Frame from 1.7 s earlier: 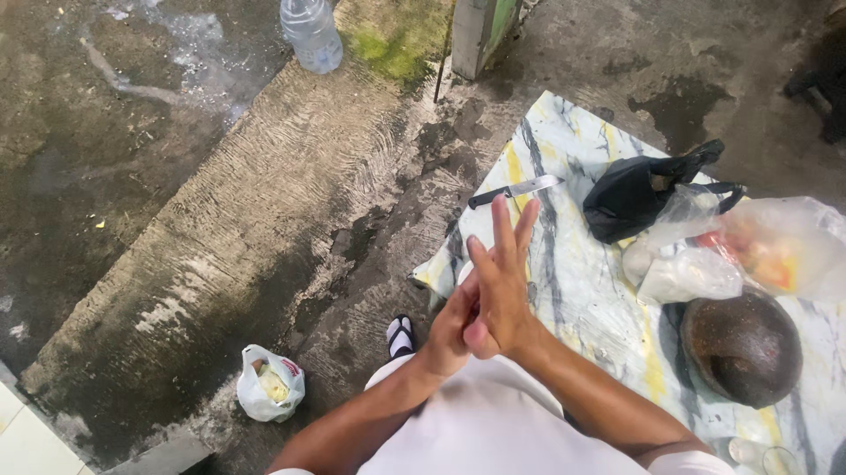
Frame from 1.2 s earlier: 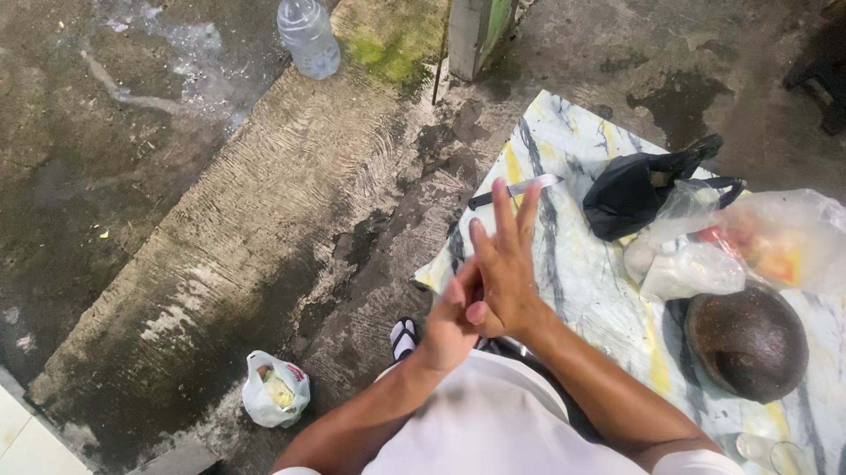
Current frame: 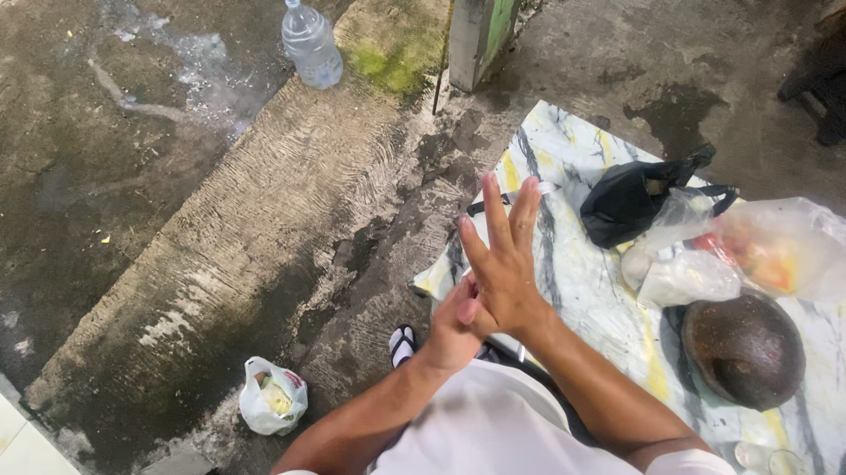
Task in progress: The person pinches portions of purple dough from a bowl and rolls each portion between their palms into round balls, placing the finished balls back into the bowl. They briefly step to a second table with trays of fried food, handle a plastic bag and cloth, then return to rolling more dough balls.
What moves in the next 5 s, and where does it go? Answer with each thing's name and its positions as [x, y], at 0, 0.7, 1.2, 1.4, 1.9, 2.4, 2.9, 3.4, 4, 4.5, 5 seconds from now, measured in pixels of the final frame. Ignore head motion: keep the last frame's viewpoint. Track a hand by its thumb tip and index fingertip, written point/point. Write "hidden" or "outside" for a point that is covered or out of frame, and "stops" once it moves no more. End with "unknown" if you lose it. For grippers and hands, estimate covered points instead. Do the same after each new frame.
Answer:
left hand: [457, 287]/[499, 248] [443, 283]/[496, 231] [425, 218]/[500, 177] [419, 225]/[499, 201] [434, 240]/[506, 215] [430, 251]/[487, 230] [425, 244]/[486, 227] [429, 244]/[489, 230] [453, 258]/[498, 251] [456, 260]/[505, 247] [463, 288]/[498, 235]
right hand: [459, 309]/[458, 226] [443, 343]/[431, 249] [431, 346]/[405, 240] [454, 306]/[447, 205] [459, 311]/[455, 223] [458, 322]/[453, 235] [455, 319]/[452, 239] [451, 341]/[442, 252] [459, 307]/[466, 225] [462, 317]/[466, 237] [450, 346]/[451, 260]

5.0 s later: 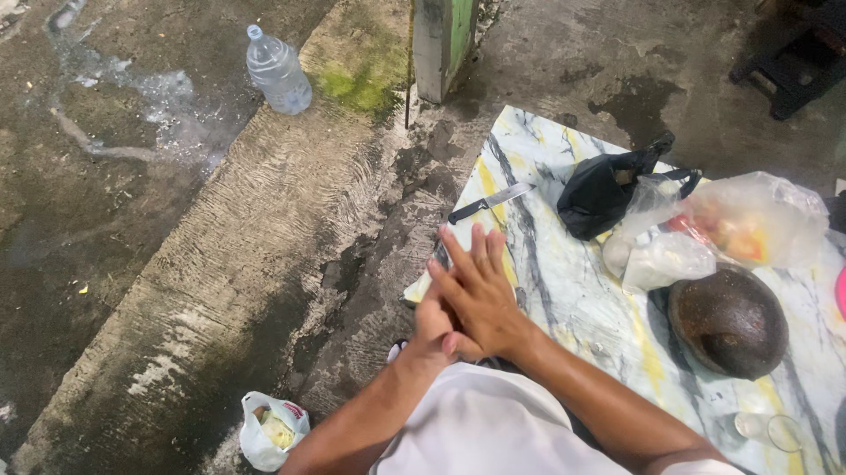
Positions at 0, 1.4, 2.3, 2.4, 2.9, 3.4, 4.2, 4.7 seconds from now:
left hand: [444, 287]/[473, 233] [420, 303]/[469, 237] [437, 281]/[473, 242] [431, 296]/[470, 241] [442, 279]/[471, 242] [431, 270]/[466, 242] [390, 263]/[451, 237] [440, 284]/[456, 278]
right hand: [439, 346]/[431, 262] [416, 362]/[393, 288] [427, 325]/[419, 242] [419, 349]/[401, 265] [421, 327]/[412, 251] [414, 320]/[411, 239] [364, 342]/[358, 263] [416, 260]/[430, 214]

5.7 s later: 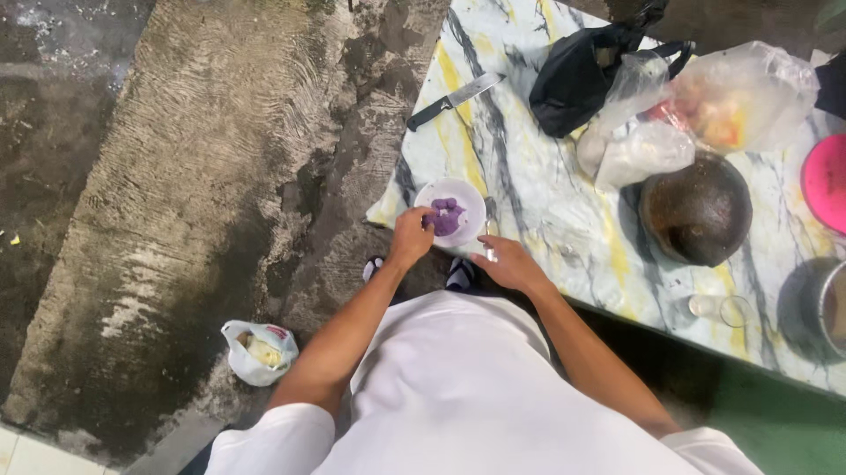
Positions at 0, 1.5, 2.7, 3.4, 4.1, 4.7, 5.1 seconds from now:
lump of purple dough: [446, 223] [460, 215] [428, 446] outside outside outside outside
left hand: [433, 223]/[436, 211] [452, 231]/[446, 214] [451, 405]/[399, 403] outside outside outside outside
right hand: [473, 256]/[481, 238] [506, 277]/[504, 264] [406, 389]/[417, 397] outside outside outside outside

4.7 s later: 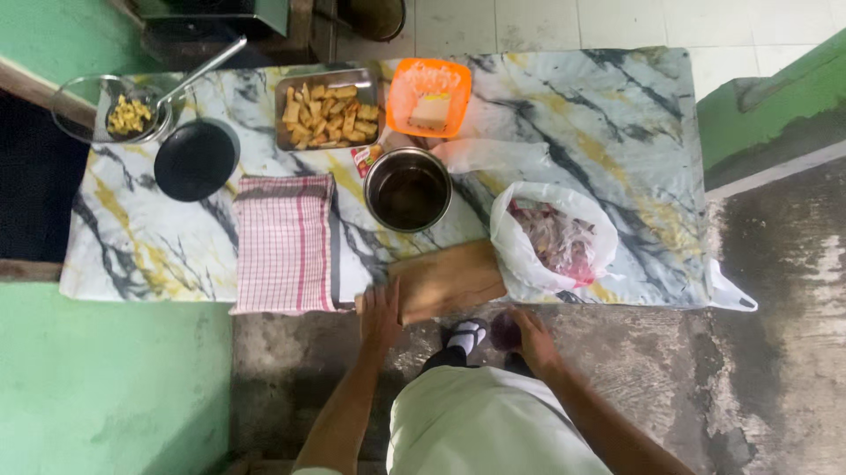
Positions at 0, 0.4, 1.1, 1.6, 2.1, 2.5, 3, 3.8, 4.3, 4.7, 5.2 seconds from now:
lump of purple dough: [505, 331] [512, 324] [610, 330] [639, 438] outside outside outside outside hidden hidden hidden
wooden cutting board: [444, 280] [442, 301] [599, 338] outside outside outside outside outside outside outside outside
left hand: [398, 316]/[394, 274] [387, 336]/[387, 296] [493, 349]/[514, 298] [589, 443]/[614, 438] outside outside outside outside outside outside outside
right hand: [513, 334]/[508, 310] [524, 305]/[514, 301] [646, 327]/[618, 315] [681, 456]/[672, 431] outside outside outside outside outside outside outside

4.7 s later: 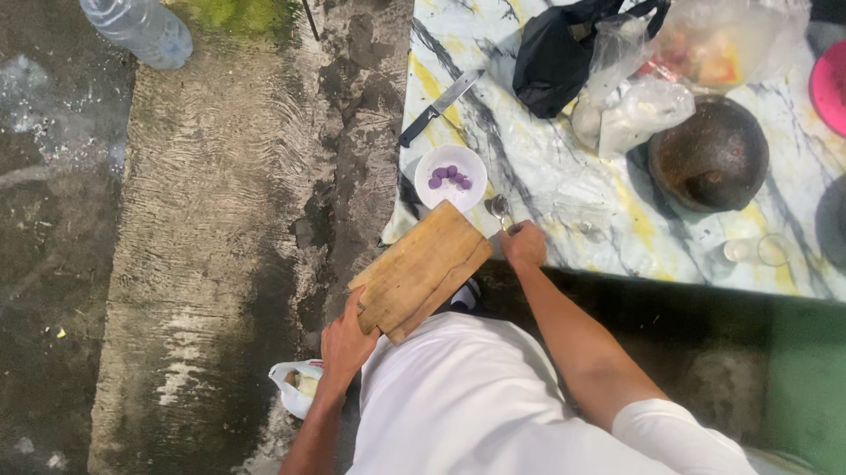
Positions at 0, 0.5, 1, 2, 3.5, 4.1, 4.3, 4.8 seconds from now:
lump of purple dough: hidden hidden [525, 226] [552, 245] [467, 216] [395, 250] [378, 244] [363, 257]
wooden cutting board: [422, 270] [434, 267] [443, 280] [560, 223] stops
metal spoon: [501, 219] [504, 225] [508, 240] [524, 234] hidden hidden hidden hidden
left hand: [378, 328]/[361, 285] [392, 324]/[373, 281] [399, 333]/[385, 290] [522, 233]/[531, 242] [442, 187]/[459, 174] [388, 208]/[411, 210] [390, 221]/[401, 211] [365, 209]/[385, 205]
right hand: [501, 234]/[510, 232] [494, 221]/[510, 205] [511, 210]/[521, 211] [546, 209]/[545, 213] [473, 244]/[459, 177] [399, 256]/[410, 240] [395, 229]/[401, 230] [370, 287]/[352, 254]

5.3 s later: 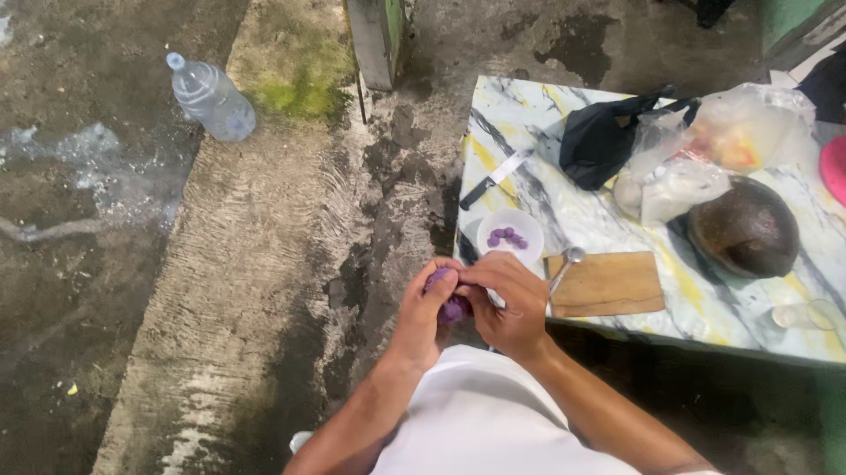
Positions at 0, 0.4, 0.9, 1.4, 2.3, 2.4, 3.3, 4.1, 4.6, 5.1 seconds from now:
lump of purple dough: [448, 297] [424, 294] [432, 295] [465, 310] [585, 315] [595, 319] [650, 328] [628, 319] [608, 340] [575, 349]
left hand: [452, 277]/[457, 274] [425, 286]/[427, 279] [438, 285]/[439, 278] [477, 304]/[476, 295] [570, 288]/[581, 294] [583, 290]/[598, 297] [643, 308]/[640, 304] [632, 303]/[630, 297] [608, 311]/[613, 323] [576, 325]/[585, 329]
right hand: [462, 280]/[464, 276] [431, 307]/[444, 270] [453, 296]/[452, 281] [488, 306]/[483, 300] [601, 318]/[600, 289] [612, 318]/[614, 292] [685, 326]/[667, 304] [659, 306]/[652, 297] [630, 322]/[630, 307] [601, 342]/[597, 322]

